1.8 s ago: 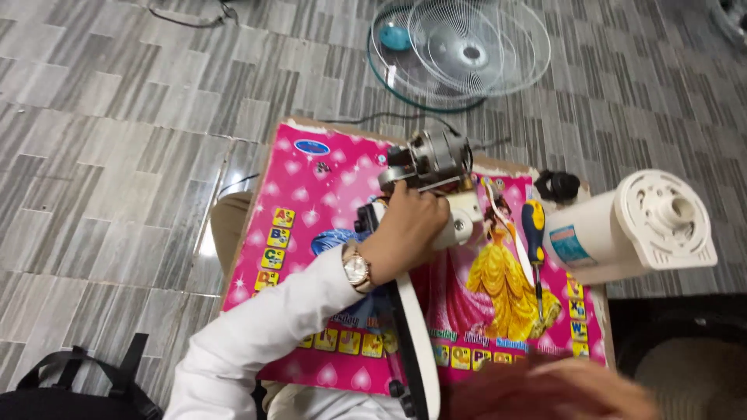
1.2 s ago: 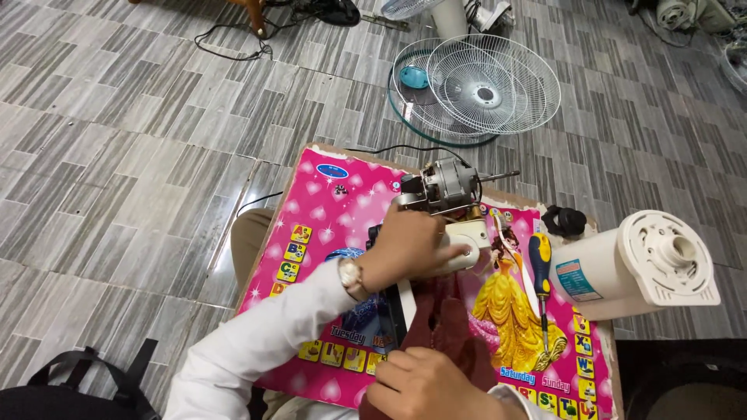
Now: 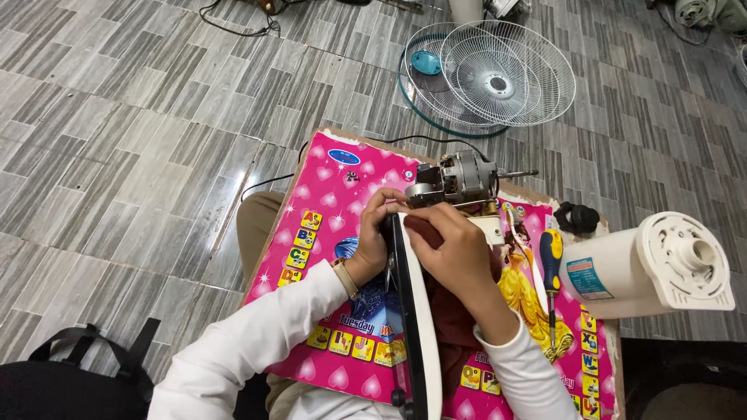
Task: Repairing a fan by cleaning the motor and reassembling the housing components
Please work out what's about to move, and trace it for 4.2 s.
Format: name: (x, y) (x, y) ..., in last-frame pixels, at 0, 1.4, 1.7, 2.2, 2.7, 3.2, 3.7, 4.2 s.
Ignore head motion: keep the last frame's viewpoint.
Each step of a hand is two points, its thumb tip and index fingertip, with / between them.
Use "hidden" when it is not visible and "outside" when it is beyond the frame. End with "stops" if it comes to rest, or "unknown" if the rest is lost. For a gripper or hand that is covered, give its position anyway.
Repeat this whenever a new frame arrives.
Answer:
maroon cloth: (449, 297) (453, 299) (453, 293) (462, 299) (471, 328) (455, 312) (466, 311) (478, 361)
left hand: (384, 206)/(406, 196) (381, 204)/(408, 197) (380, 203)/(405, 200) (406, 210)/(423, 216) (408, 212)/(416, 219) (395, 208)/(406, 221) (407, 208)/(417, 218) (406, 208)/(416, 220)
right hand: (409, 228)/(411, 215) (388, 218)/(395, 216) (387, 202)/(396, 203) (401, 262)/(414, 272) (409, 345)/(439, 357) (392, 212)/(412, 230) (409, 317)/(435, 339) (415, 394)/(445, 415)

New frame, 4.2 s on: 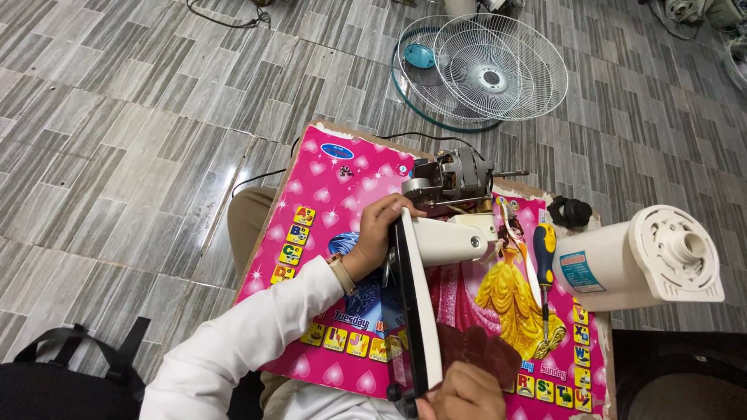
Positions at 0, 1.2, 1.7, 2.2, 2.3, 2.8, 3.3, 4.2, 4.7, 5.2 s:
maroon cloth: (476, 356) (457, 274) (455, 276) (456, 276) (456, 276) (457, 268) (460, 264) (477, 292) (455, 287) (469, 309)
left hand: (402, 203)/(412, 215) (370, 190)/(388, 168) (365, 189)/(388, 174) (361, 189)/(386, 178) (361, 189)/(385, 179) (370, 188)/(391, 177) (374, 196)/(399, 198) (381, 192)/(409, 215) (384, 193)/(408, 202) (385, 192)/(405, 213)
right hand: (413, 390)/(443, 411) (372, 180)/(394, 195) (374, 187)/(387, 194) (364, 197)/(386, 204) (362, 194)/(387, 203) (373, 184)/(391, 186) (376, 181)/(399, 201) (413, 269)/(406, 256) (404, 203)/(397, 195) (431, 340)/(422, 328)

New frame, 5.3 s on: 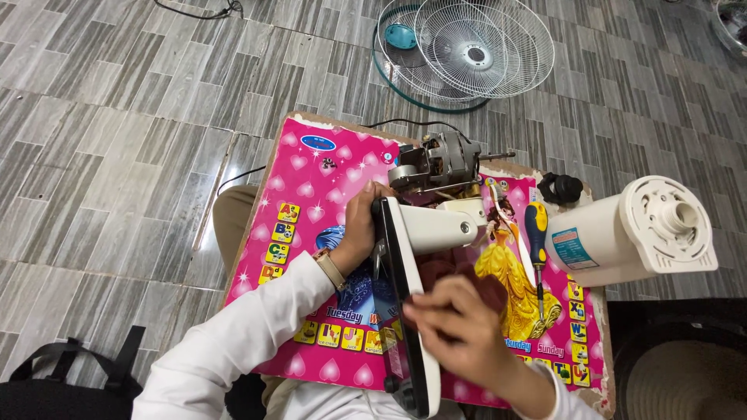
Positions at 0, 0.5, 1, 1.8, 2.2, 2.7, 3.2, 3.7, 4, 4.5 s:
maroon cloth: (458, 289) (470, 275) (476, 276) (466, 279) (457, 279) (448, 282) stops
left hand: (368, 182)/(390, 204) (371, 183)/(393, 202) (372, 186)/(395, 203) (403, 206)/(408, 196) (405, 205)/(410, 195) (402, 207)/(406, 195) stops
right hand: (414, 314)/(408, 306) (410, 288)/(399, 284) (422, 311)/(409, 310) (410, 307)/(404, 298) (406, 297)/(404, 285) (465, 362)/(457, 344) unknown

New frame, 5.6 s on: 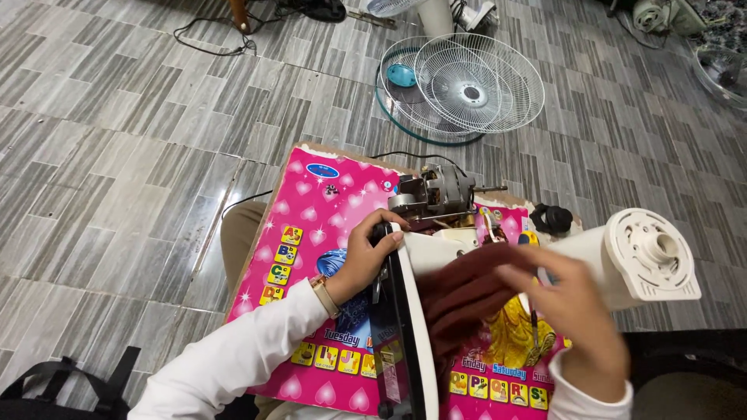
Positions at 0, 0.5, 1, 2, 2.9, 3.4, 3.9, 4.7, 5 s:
maroon cloth: (473, 289) (587, 339) (457, 301) (455, 321) (425, 293) (463, 357) (448, 339) (447, 337) (457, 375)
left hand: (400, 233)/(402, 225) (398, 233)/(401, 225) (403, 232)/(407, 223) (393, 228)/(403, 226) (378, 221)/(398, 221) stops
right hand: (505, 277)/(511, 249) (682, 307)/(672, 284) (426, 296)/(410, 292) (443, 386)/(436, 387) (390, 283)/(378, 274) outside (425, 374)/(426, 344) (422, 392)/(401, 360) outside/(411, 419)

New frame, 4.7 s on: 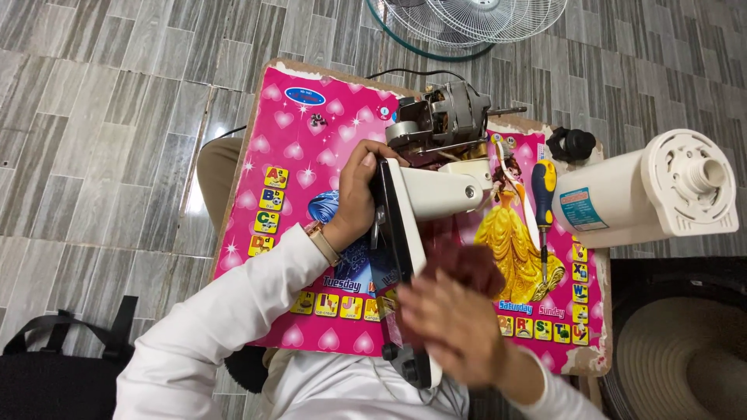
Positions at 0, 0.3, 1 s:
maroon cloth: (455, 286) (465, 321) (464, 318)
right hand: (428, 343)/(405, 312) (444, 395)/(416, 367) (443, 397)/(417, 366)

